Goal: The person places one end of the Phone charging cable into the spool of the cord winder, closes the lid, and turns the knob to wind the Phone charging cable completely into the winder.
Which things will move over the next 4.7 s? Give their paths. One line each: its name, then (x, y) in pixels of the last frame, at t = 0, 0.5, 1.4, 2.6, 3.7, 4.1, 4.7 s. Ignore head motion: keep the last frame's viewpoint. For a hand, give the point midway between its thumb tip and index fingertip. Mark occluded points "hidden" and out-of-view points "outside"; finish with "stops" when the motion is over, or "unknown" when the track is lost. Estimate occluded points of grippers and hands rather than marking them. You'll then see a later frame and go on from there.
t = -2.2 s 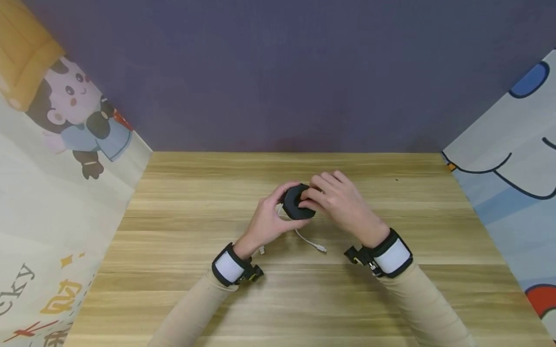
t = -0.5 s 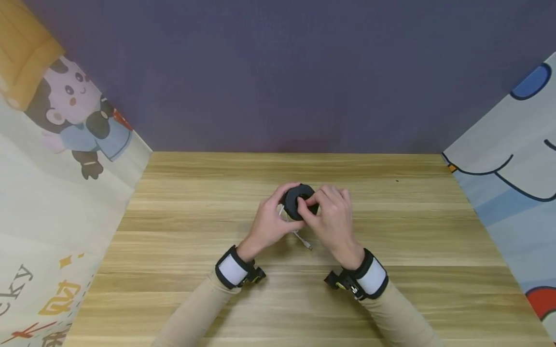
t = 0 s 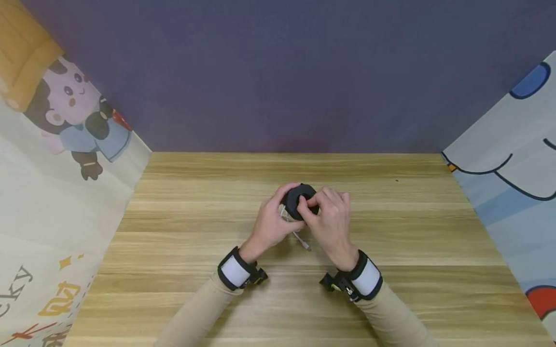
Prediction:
white phone charging cable: (296, 235) (295, 235) (295, 236) (285, 222) (285, 222) (282, 219) (280, 218)

